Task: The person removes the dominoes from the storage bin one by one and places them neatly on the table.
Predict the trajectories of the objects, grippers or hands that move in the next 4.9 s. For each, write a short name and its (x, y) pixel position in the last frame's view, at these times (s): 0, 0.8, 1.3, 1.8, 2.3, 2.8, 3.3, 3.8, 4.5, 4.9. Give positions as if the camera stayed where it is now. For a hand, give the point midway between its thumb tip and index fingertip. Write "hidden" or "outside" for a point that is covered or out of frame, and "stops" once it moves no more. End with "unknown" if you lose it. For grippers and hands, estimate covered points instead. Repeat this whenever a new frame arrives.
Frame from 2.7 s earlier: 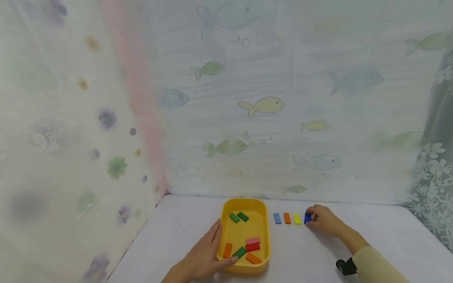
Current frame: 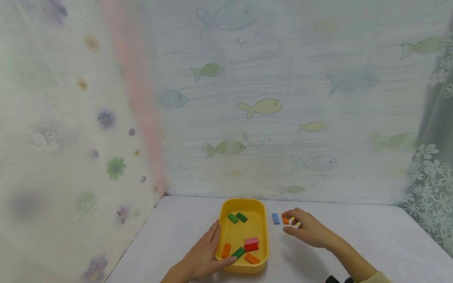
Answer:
pink domino: (251, 241) (251, 241) (245, 237) (240, 234) (237, 233) (236, 235) (237, 235) (238, 233) (238, 214) (250, 213)
red domino: (251, 247) (251, 247) (251, 247) (236, 238) (229, 240) stops
right hand: (280, 224) (255, 232) (244, 244) (236, 238) (232, 231) (232, 237) (232, 239) (233, 236) (233, 216) (245, 213)

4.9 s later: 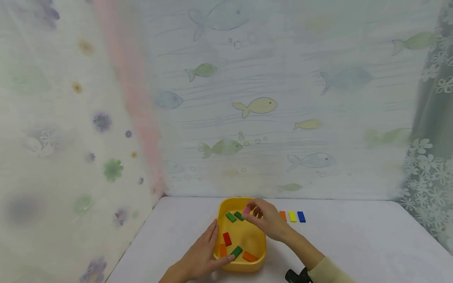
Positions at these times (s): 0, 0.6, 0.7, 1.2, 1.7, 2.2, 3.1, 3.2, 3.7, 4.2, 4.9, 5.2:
pink domino: (246, 211) (267, 208) (270, 209) (293, 210) (307, 211) (312, 216) stops
right hand: (242, 212) (262, 210) (266, 210) (289, 211) (302, 213) (306, 219) (305, 219) (305, 219) (303, 214) (280, 214) (245, 224) (236, 231)

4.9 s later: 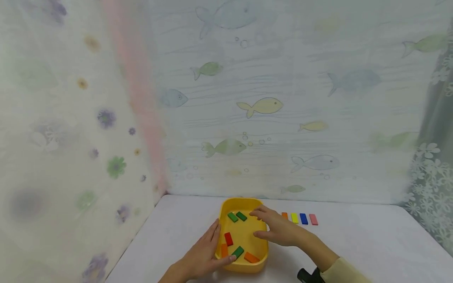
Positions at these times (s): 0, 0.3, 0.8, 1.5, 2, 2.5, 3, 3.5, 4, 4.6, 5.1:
red domino: (229, 239) (229, 239) (229, 239) (228, 238) (230, 234) (230, 228) (231, 222) (242, 222) (264, 222) (278, 224) (279, 230)
right hand: (248, 225) (239, 231) (230, 235) (225, 239) (226, 238) (225, 231) (226, 223) (238, 223) (258, 222) (273, 226) (273, 232)

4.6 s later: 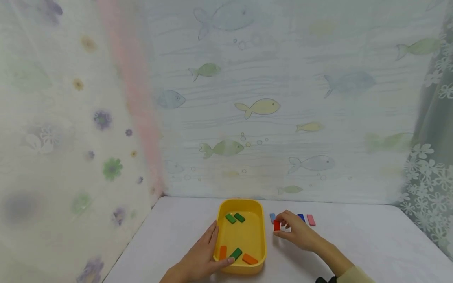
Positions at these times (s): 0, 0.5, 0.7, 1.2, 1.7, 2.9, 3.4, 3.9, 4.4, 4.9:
green domino: (236, 253) (236, 253) (236, 253) (236, 253) (236, 253) (236, 253) (236, 253) (235, 252) (235, 244) (234, 241)
right hand: (271, 228) (272, 233) (271, 232) (271, 232) (272, 232) (247, 234) (231, 249) (228, 252) (230, 245) (229, 244)

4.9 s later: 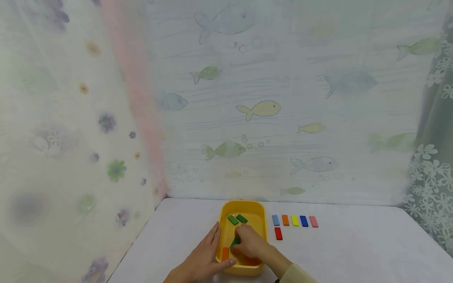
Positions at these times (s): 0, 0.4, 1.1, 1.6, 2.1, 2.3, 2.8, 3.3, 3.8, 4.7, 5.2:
green domino: (236, 242) (233, 234) (235, 225) (250, 222) (268, 223) (274, 224) (287, 227) (290, 232) stops
right hand: (231, 245) (228, 238) (230, 227) (245, 224) (263, 225) (269, 226) (282, 230) (284, 236) (283, 236) (282, 234) (257, 233)

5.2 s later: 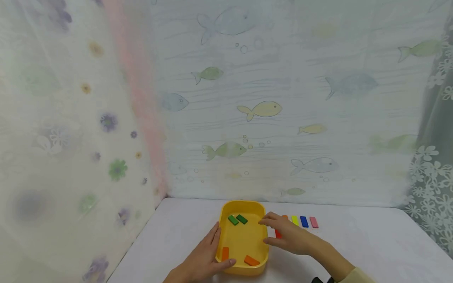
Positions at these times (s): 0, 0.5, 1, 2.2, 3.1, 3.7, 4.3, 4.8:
orange domino: (225, 253) (225, 253) (225, 253) (227, 250) (232, 237) (250, 229) (275, 227) (296, 230)
right hand: (257, 233) (235, 246) (227, 250) (223, 252) (227, 240) (245, 231) (270, 228) (289, 231)

